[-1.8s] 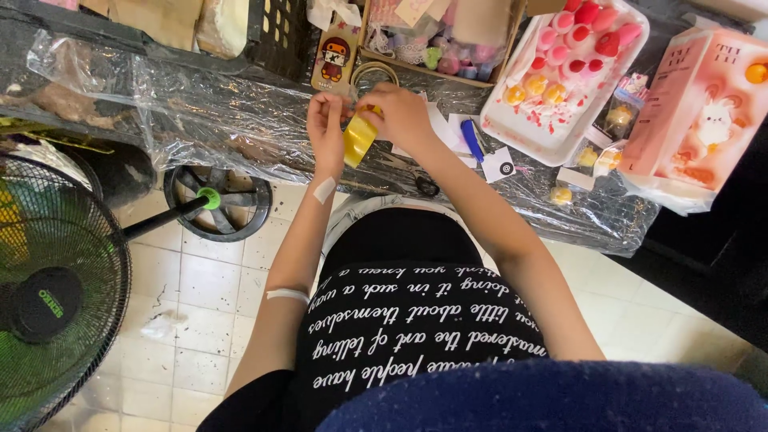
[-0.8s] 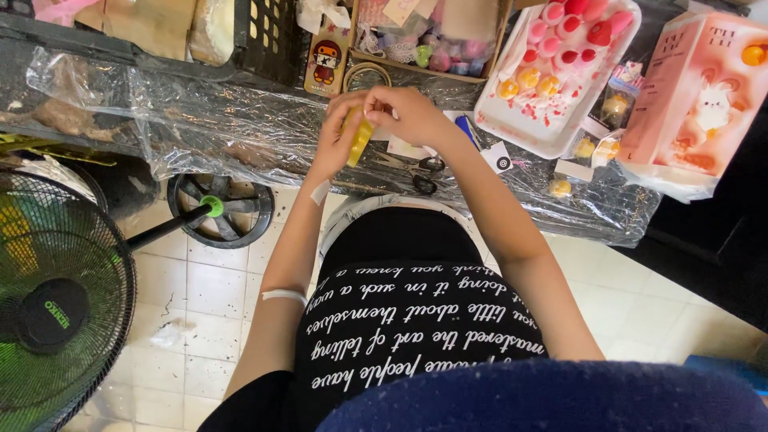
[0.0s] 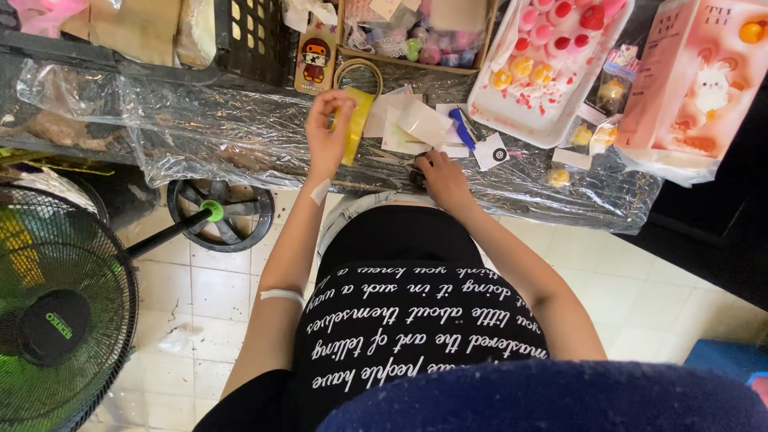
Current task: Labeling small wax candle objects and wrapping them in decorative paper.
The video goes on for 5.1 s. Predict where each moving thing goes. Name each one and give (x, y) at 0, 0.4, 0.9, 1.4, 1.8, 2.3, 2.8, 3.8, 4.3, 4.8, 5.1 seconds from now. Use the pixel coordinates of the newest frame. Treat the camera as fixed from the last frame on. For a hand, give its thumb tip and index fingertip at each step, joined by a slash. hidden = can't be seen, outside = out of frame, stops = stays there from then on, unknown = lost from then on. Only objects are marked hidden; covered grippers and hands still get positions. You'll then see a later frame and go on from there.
yellow roll of clear tape: (354, 125) (352, 129) (350, 128) (350, 129) (352, 130) (352, 127) (350, 132) (358, 130) (344, 124) (301, 129) (309, 137)
black-handled scissors: (412, 172) (441, 181) (399, 138) (399, 139) (403, 142) (414, 172) (418, 178) stops
strip of clear tape: hidden hidden hidden hidden hidden hidden (373, 124) (421, 131) (451, 122) (448, 123) (448, 129)
left hand: (351, 104)/(346, 96) (348, 106)/(344, 99) (355, 113)/(353, 104) (356, 113)/(354, 106) (356, 113)/(353, 107) (360, 117)/(357, 111) (359, 130)/(360, 123) (370, 135)/(366, 127) (360, 128)/(327, 103) (330, 164)/(320, 121) (374, 156)/(354, 127)
right hand: (424, 184)/(419, 162) (443, 195)/(441, 169) (402, 170)/(411, 143) (402, 168)/(411, 143) (402, 174)/(414, 145) (427, 174)/(422, 163) (376, 123)/(380, 117) (428, 137)/(429, 134) (453, 135)/(455, 132) (456, 133)/(459, 128) (454, 127)/(456, 126)

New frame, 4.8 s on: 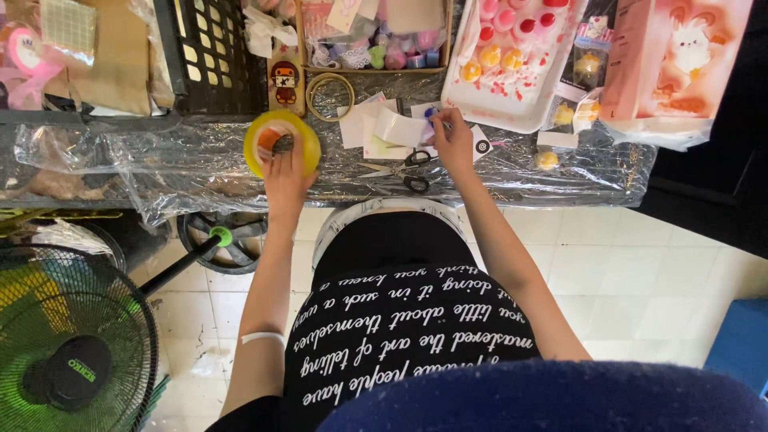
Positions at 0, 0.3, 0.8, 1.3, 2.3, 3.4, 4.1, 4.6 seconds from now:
white-backed packet with yellow candle: (400, 128) (400, 128) (400, 128) (396, 147) (393, 152) stops
strip of clear tape: (425, 114) (425, 120) (426, 121) (398, 119) (393, 130) stops
left hand: (315, 175)/(296, 136) (353, 161)/(326, 136) (412, 126)/(409, 120) (384, 130)/(381, 127) (376, 140)/(379, 135) (374, 139)/(377, 131) (372, 142)/(373, 134) (385, 145)/(389, 135)
right hand: (434, 122)/(437, 117) (431, 117)/(433, 115) (433, 139)/(444, 130) (412, 128)/(427, 115) (408, 134)/(419, 124) (409, 139)/(421, 128) (406, 140)/(415, 131) (403, 141)/(413, 130)

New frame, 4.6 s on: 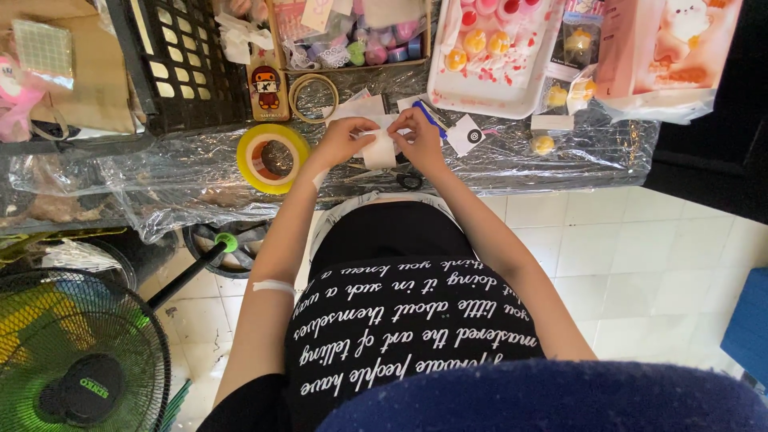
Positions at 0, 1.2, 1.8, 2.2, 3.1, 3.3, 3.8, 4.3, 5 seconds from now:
white-backed packet with yellow candle: (379, 148) (378, 148) (378, 147) (378, 148) (377, 147) (378, 148) (370, 131) (370, 120) (370, 119)
left hand: (373, 138)/(376, 128) (369, 139)/(371, 128) (369, 141)/(375, 128) (369, 143)/(375, 130) (372, 138)/(373, 128) (372, 139)/(374, 129) (350, 133)/(358, 117) (362, 129)/(359, 105) (357, 110)/(357, 97)
right hand: (390, 133)/(399, 121) (376, 139)/(380, 134) (377, 136)/(385, 130) (380, 136)/(390, 130) (386, 136)/(387, 121) (384, 137)/(388, 120) (397, 132)/(398, 114) (382, 126)/(386, 114) (382, 126)/(386, 117)

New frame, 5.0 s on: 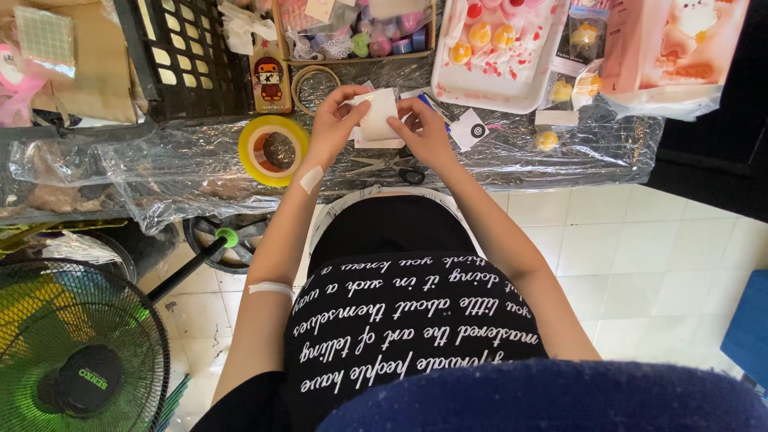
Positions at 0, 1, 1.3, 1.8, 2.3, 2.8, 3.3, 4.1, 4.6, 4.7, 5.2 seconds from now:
white-backed packet with yellow candle: (378, 114) (379, 112) (377, 114) (379, 113) (388, 122) (387, 102) (391, 132) (380, 140) (372, 133) stops
white card with round black sticker: (468, 130) (468, 130) (468, 130) (468, 130) (468, 130) (468, 130) (468, 130) (473, 135) (374, 147) (367, 146) (347, 123)
left hand: (366, 105)/(365, 93) (369, 112)/(369, 93) (368, 112)/(368, 93) (372, 113)/(367, 105) (376, 119)/(378, 108) (400, 137)/(392, 103) (380, 124)/(383, 116) (361, 131)/(361, 118) (351, 138)/(351, 128) (355, 147)/(354, 138) (342, 132)/(337, 128)
right hand: (390, 121)/(394, 113) (395, 122)/(401, 111) (393, 124)/(401, 114) (392, 121)/(401, 99) (400, 112)/(401, 106) (393, 113)/(397, 92) (410, 115)/(402, 116) (478, 131)/(484, 126) (372, 141)/(378, 131) (367, 141)/(373, 130) (398, 126)/(403, 116)

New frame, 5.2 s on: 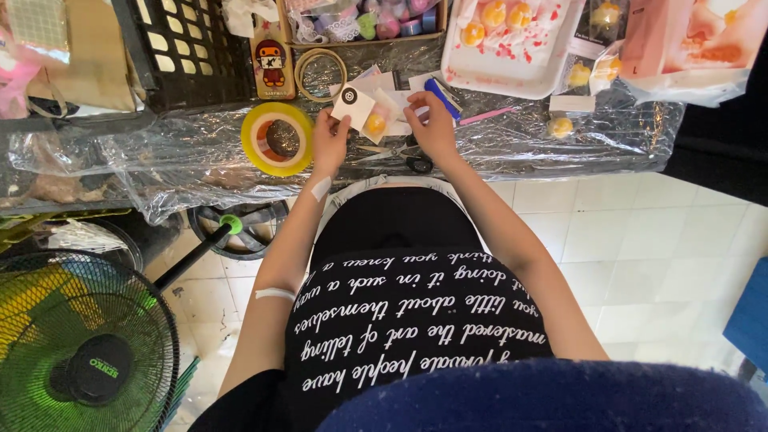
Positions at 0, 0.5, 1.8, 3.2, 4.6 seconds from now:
white card with round black sticker: (353, 107) (358, 105) (362, 85) (396, 122) (378, 30)
left hand: (348, 117)/(342, 112) (356, 115)/(350, 110) (362, 99)/(358, 96) (396, 137)/(387, 140) (356, 35)/(352, 19)
right hand: (406, 110)/(411, 99) (402, 110)/(403, 102) (401, 105)/(405, 92) (405, 135)/(406, 131) (447, 122)/(447, 122)

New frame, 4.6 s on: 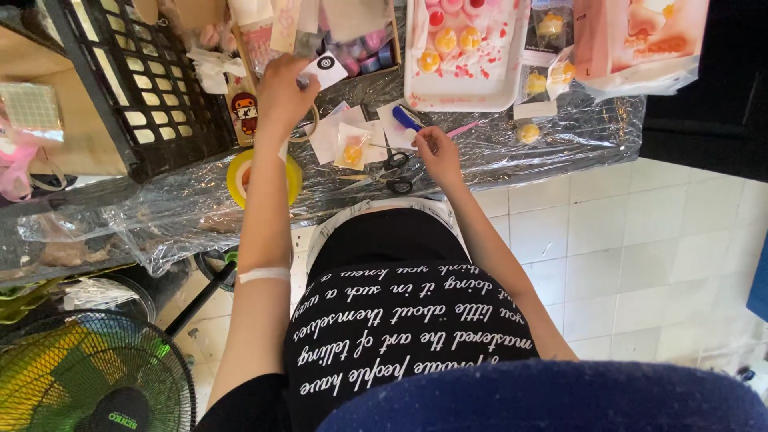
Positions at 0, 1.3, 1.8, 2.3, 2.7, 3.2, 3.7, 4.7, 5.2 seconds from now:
white-backed packet with yellow candle: (352, 148) (353, 146) (360, 140) (366, 143) (371, 139) (375, 138) (375, 139) (368, 135) (365, 133)
left hand: (312, 74)/(307, 60) (366, 159)/(348, 122) (341, 133)/(347, 121) (348, 129)/(361, 121) (351, 130)/(365, 120) (359, 133)/(368, 122) (358, 134)/(367, 122) (346, 123)/(361, 117) (341, 118)/(359, 114)
right hand: (417, 137)/(417, 136) (407, 134)/(408, 128) (381, 132)/(385, 124) (378, 127)/(380, 126) (382, 123)/(382, 121) (384, 122)/(383, 120) (380, 123)/(381, 123) (381, 123)/(377, 112) (387, 114)/(377, 112)

